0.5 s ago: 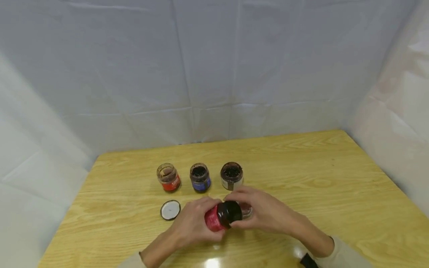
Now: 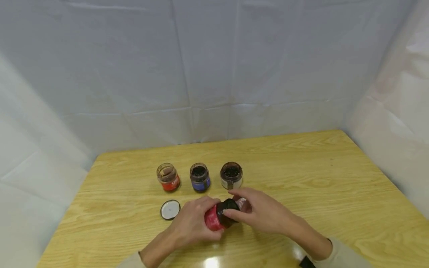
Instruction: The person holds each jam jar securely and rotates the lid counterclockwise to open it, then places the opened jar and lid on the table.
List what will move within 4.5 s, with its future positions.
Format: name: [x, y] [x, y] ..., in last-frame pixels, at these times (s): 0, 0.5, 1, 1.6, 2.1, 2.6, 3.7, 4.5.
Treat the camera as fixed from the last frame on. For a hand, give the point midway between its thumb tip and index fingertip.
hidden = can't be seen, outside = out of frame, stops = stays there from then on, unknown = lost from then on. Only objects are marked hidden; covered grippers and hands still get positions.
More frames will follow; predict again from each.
jam jar with pinkish-red label: [215, 216] [216, 216] [215, 215] [215, 217] [215, 216] [215, 218] [215, 218] [223, 210]
black jar lid with white inside: [231, 209] [232, 211] [232, 208] [231, 212] [231, 208] [232, 212] [232, 213] [250, 202]
right hand: [220, 200] [219, 210] [220, 206] [219, 211] [220, 206] [220, 211] [221, 212] [239, 198]

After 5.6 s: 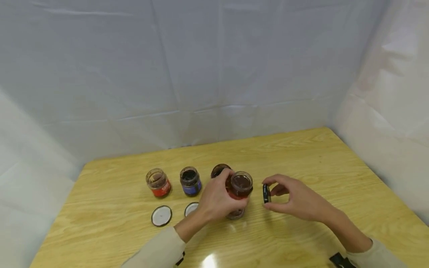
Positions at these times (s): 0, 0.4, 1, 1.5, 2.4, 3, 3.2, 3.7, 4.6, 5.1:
jam jar with pinkish-red label: [239, 188] [245, 177] [254, 173] stops
left hand: [238, 184] [243, 175] [250, 171] [249, 171] [249, 167] [253, 163] [251, 167] [246, 188] [246, 206] [246, 208]
right hand: [256, 192] [258, 193] [260, 194] [262, 195] [263, 195] [263, 191] [263, 190] [261, 194] [259, 199] [260, 200]

